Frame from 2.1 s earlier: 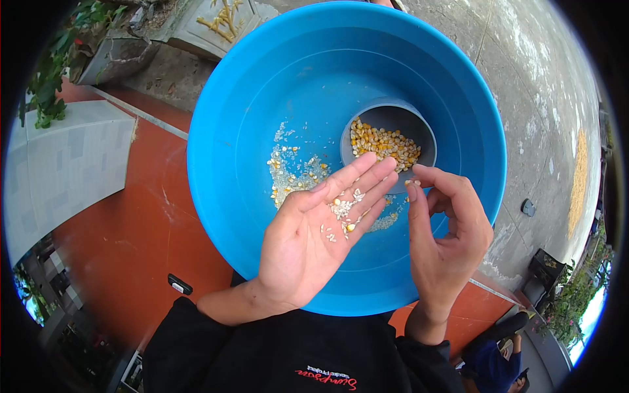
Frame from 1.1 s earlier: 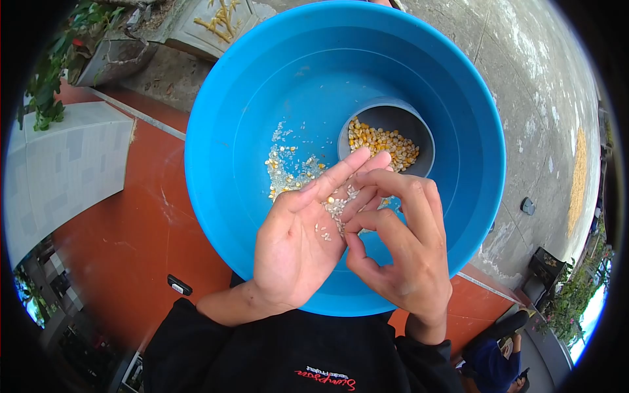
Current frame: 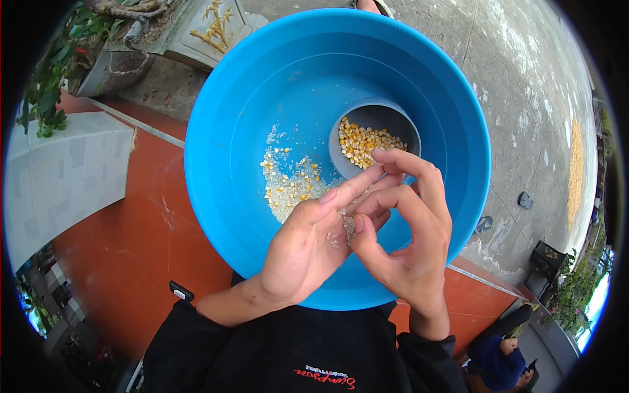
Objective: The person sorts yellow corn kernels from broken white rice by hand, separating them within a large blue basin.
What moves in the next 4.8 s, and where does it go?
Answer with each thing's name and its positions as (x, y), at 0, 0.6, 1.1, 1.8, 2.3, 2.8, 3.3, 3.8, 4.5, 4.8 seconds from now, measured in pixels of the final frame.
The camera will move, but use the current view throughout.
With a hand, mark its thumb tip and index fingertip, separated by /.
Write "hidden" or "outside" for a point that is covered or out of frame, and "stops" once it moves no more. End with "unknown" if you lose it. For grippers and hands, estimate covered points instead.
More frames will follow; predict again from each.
handful of broken rice and corn kernels: hidden hidden hidden hidden hidden hidden hidden hidden (322, 257) (313, 238)
left hand: (328, 185)/(382, 169) (303, 265)/(315, 237) (338, 372)/(378, 346) (520, 31)/(512, 45) (534, 87)/(516, 105) outside/(185, 390) (276, 199)/(301, 170) (307, 205)/(319, 196) (328, 222)/(332, 254) (297, 200)/(328, 214)
right hand: (366, 220)/(375, 207) (451, 191)/(455, 172) (449, 199)/(452, 181) (454, 201)/(461, 182) (436, 211)/(443, 191) (419, 200)/(436, 161) (473, 198)/(482, 197) (443, 206)/(460, 206) (393, 219)/(393, 210) (374, 230)/(374, 219)

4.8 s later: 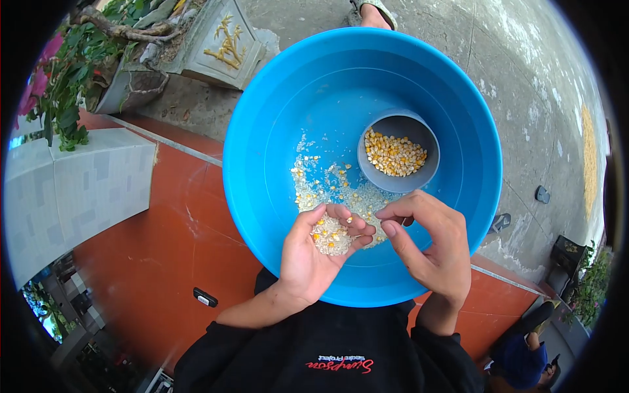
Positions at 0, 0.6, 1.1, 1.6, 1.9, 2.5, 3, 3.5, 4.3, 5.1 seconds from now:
handful of broken rice and corn kernels: (330, 237) (339, 248) (339, 237) (338, 227) (344, 232) (349, 233) (353, 234) (362, 240) (363, 242) (356, 235)
left hand: (315, 203)/(343, 214) (324, 214)/(371, 211) (320, 206)/(364, 187) (316, 197)/(362, 171) (325, 201)/(370, 176) (335, 201)/(379, 182) (341, 201)/(383, 183) (358, 207)/(392, 190) (362, 213)/(396, 193) (344, 206)/(386, 181)
right hand: (385, 226)/(383, 216) (374, 226)/(388, 218) (389, 222)/(398, 212) (370, 238)/(375, 227) (376, 240)/(383, 227) (375, 236)/(380, 225) (393, 219)/(401, 213) (402, 210)/(411, 201) (420, 202)/(427, 186) (416, 206)/(431, 196)

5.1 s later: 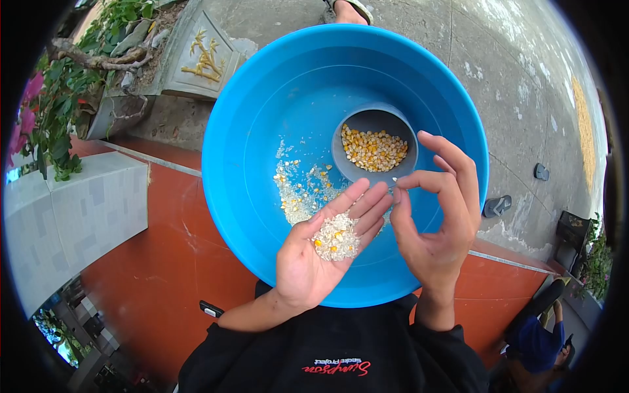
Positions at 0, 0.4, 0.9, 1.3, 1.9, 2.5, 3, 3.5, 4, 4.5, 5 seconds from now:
right hand: (396, 202)/(409, 191) (359, 233)/(363, 224) (358, 232)/(359, 218) (361, 230)/(362, 218) (351, 240)/(355, 227) (350, 240)/(352, 227) (358, 233)/(354, 226) (363, 221)/(369, 213) (358, 234)/(348, 217) (352, 245)/(348, 237) (362, 220)/(362, 203)

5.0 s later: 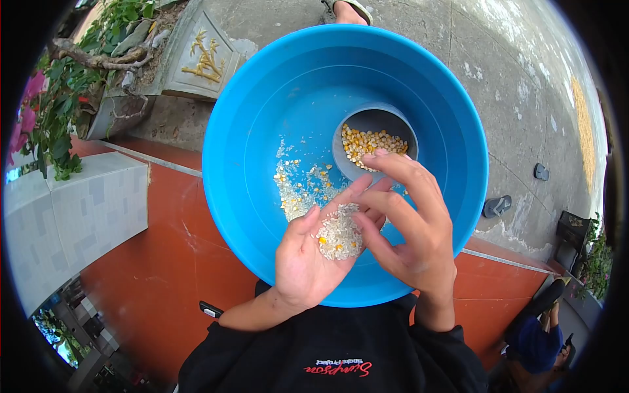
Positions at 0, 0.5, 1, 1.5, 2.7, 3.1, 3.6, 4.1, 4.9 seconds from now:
handful of broken rice and corn kernels: (339, 234) (340, 225) (334, 224) (333, 225) (324, 223) (327, 226) (336, 231) (338, 238) (338, 244)
left hand: (312, 202)/(366, 179) (312, 200)/(361, 186) (304, 194)/(362, 177) (303, 195)/(359, 175) (299, 205)/(346, 167) (302, 204)/(352, 170) (332, 217)/(357, 171) (337, 250)/(365, 172) (309, 207)/(369, 183)
right hand: (363, 219)/(363, 202) (341, 252)/(336, 243) (346, 250)/(344, 241) (348, 249)/(349, 243) (353, 246)/(352, 237) (349, 242)/(358, 234) (380, 195)/(390, 182) (365, 230)/(359, 217) (356, 244)/(361, 234)

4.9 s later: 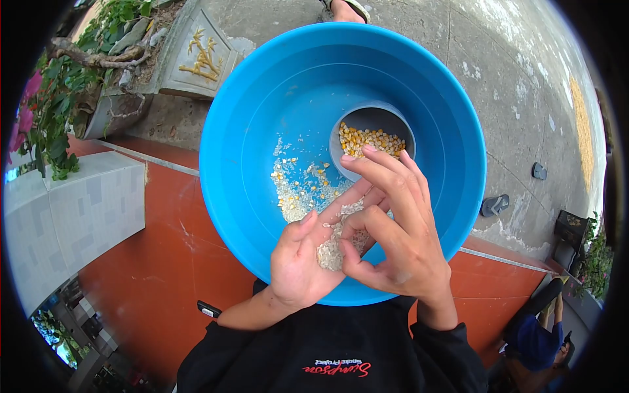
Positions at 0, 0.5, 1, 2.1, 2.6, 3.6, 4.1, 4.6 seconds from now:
handful of broken rice and corn kernels: (335, 243) (335, 241) (278, 247) hidden hidden hidden hidden hidden
handful of broken rice and corn kernels: hidden hidden hidden hidden hidden (344, 259) (322, 241) (325, 238)
left hand: (307, 205)/(367, 181) (304, 207)/(365, 176) (240, 198)/(250, 225) (271, 202)/(288, 171) (325, 247)/(343, 230) (356, 227)/(366, 262) (324, 237)/(346, 204) (331, 235)/(355, 192)
right hand: (354, 242)/(358, 233) (357, 236)/(365, 228) (415, 181)/(422, 178) (415, 192)/(412, 176) (416, 197)/(411, 183) (402, 199)/(396, 183) (368, 232)/(352, 221) (359, 230)/(347, 219)

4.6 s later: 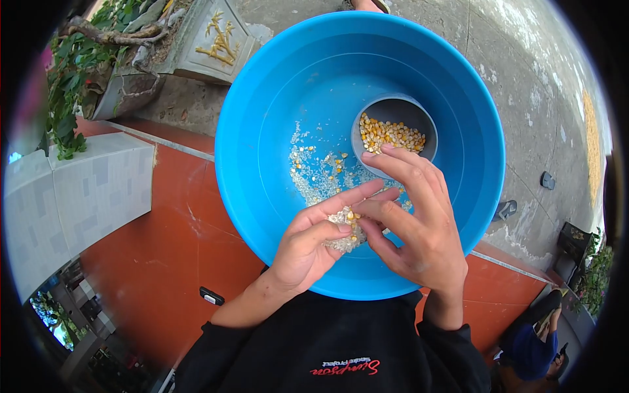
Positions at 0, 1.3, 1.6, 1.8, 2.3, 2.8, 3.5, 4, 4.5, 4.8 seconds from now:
left hand: (351, 225)/(376, 183) (335, 203)/(369, 183) (336, 204)/(374, 184) (337, 202)/(377, 181) (337, 201)/(375, 177) (352, 210)/(377, 178) (348, 222)/(370, 176) (344, 228)/(371, 173) (352, 221)/(369, 174) (354, 221)/(375, 179)
right hand: (379, 223)/(370, 210) (375, 219)/(369, 201) (379, 212)/(377, 197) (410, 185)/(415, 168) (376, 213)/(376, 201) (427, 176)/(429, 163) (371, 229)/(369, 217) (371, 221)/(378, 209) (369, 229)/(363, 217) (372, 223)/(376, 214)

